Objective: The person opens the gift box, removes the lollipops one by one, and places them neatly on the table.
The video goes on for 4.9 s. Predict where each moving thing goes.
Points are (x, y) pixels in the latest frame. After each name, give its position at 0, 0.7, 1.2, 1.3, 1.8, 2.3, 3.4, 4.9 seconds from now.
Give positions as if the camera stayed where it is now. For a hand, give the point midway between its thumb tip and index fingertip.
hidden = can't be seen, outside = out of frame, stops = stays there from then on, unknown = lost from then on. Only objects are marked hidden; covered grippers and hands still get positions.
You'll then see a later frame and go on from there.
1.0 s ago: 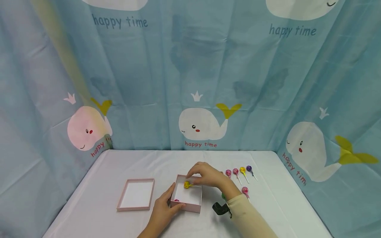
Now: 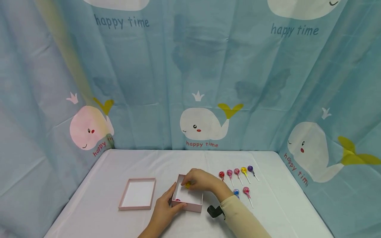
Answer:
yellow lollipop: (188, 186) (189, 188) (188, 188) (189, 188) (187, 190) (185, 185) (205, 175) (248, 178)
right hand: (181, 188) (182, 190) (183, 190) (182, 190) (181, 192) (179, 187) (199, 176) (244, 178)

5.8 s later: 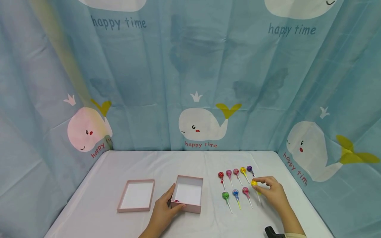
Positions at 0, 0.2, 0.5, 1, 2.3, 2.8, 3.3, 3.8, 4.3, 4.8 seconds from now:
right hand: (250, 184) (250, 186) (249, 189) (249, 189) (238, 176) (210, 178) (187, 188) (179, 200) (180, 206) (180, 206)

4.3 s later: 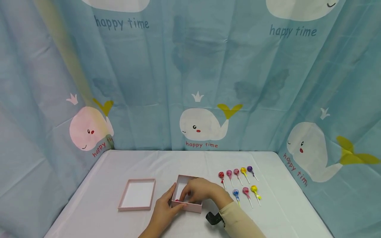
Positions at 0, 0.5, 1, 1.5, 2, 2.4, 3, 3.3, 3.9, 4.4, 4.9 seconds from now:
pink lollipop: (177, 200) (177, 200) hidden hidden hidden (179, 197) (178, 197) (182, 193) (198, 186) (220, 184) (240, 176)
right hand: (180, 205) (181, 205) (178, 203) (176, 203) (174, 203) (175, 203) (175, 200) (177, 195) (193, 186) (215, 185) (237, 177)

